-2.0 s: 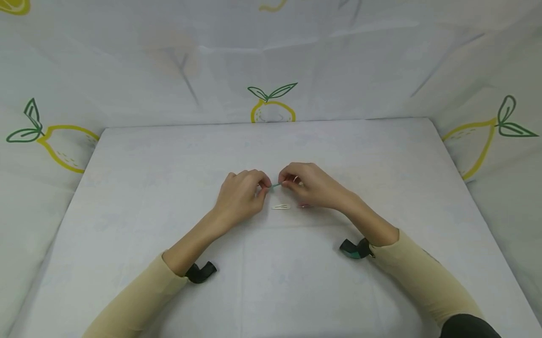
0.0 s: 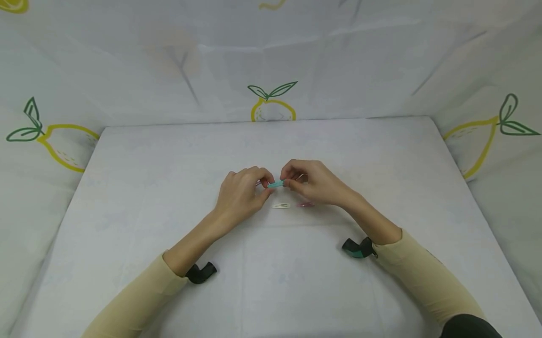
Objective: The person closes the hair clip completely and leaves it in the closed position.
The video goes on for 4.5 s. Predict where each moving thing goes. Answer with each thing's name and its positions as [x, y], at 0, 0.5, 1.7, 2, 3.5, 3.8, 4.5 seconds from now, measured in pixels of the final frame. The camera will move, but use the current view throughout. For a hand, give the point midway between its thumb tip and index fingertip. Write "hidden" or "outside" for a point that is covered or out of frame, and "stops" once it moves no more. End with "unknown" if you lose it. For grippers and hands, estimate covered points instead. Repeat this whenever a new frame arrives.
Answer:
turquoise hair clip: [277, 184] [277, 184] [280, 189] [280, 189] [279, 195] stops
left hand: [278, 189] [277, 188] [273, 191] [274, 192] [274, 199] stops
right hand: [291, 183] [291, 185] [294, 190] [294, 190] [292, 199] stops

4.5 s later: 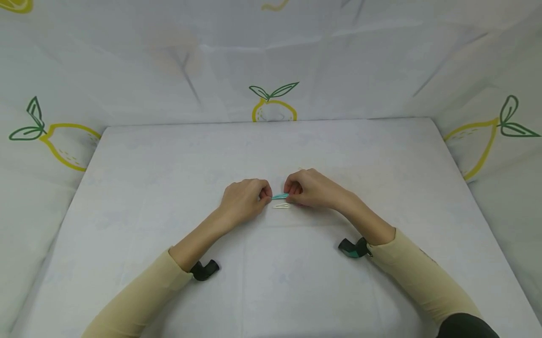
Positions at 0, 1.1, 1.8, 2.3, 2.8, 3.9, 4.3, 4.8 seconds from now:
left hand: [275, 200] [274, 195] [267, 188] [264, 186] [262, 186] [259, 187] stops
right hand: [293, 199] [290, 193] [284, 187] [281, 185] [279, 185] [274, 184] stops

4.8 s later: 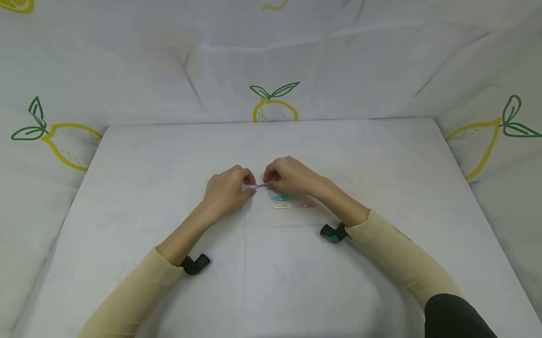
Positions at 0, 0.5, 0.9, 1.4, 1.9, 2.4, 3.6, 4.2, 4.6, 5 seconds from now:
purple hair clip: [259, 186] [258, 186] [258, 186] [257, 187] [258, 185] [266, 181] [277, 183] stops
left hand: [259, 189] [259, 188] [257, 188] [257, 190] [258, 189] [265, 185] [276, 189] stops
right hand: [273, 185] [273, 186] [272, 186] [272, 188] [273, 185] [281, 181] [290, 184] [293, 186] stops

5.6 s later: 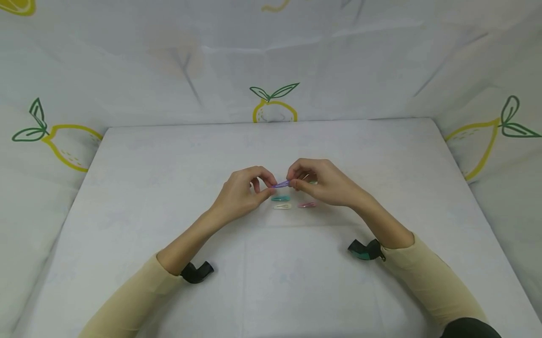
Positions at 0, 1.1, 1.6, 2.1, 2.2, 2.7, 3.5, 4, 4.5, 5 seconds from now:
purple hair clip: [283, 184] [288, 182] [293, 184] [299, 187] [300, 188] [303, 190] [305, 194] stops
left hand: [281, 189] [285, 188] [290, 189] [295, 192] [296, 193] [299, 194] [302, 197] stops
right hand: [296, 185] [303, 186] [308, 187] [314, 190] [314, 191] [317, 192] [318, 195] stops

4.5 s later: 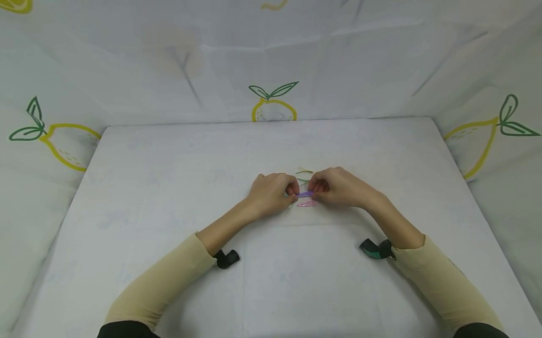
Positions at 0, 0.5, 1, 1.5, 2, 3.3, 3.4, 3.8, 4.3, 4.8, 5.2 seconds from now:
left hand: [302, 197] [303, 197] [304, 195] [304, 193] [305, 185] [307, 184] [307, 184] [307, 184] [306, 183] [302, 179] [299, 173]
right hand: [319, 196] [319, 195] [320, 190] [319, 187] [321, 182] [319, 182] [319, 182] [321, 182] [319, 180] [317, 177] [313, 173]

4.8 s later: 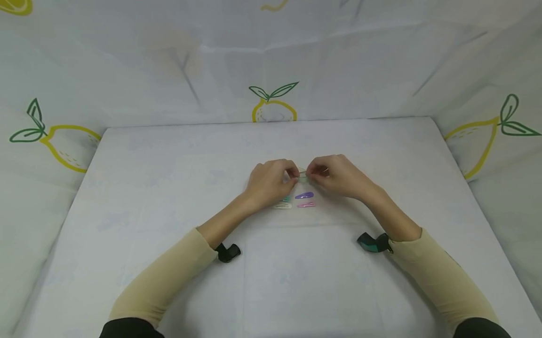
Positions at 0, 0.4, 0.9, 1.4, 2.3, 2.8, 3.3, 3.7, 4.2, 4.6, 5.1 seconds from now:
light green hair clip: [303, 177] [300, 173] [299, 173] [297, 174] [295, 173] [293, 174] stops
left hand: [303, 179] [299, 173] [298, 176] [296, 177] [296, 179] [294, 179] [294, 180] [291, 179] [289, 180] stops
right hand: [317, 177] [314, 174] [312, 175] [312, 176] [307, 178] [306, 179] [304, 179] [302, 177] stops

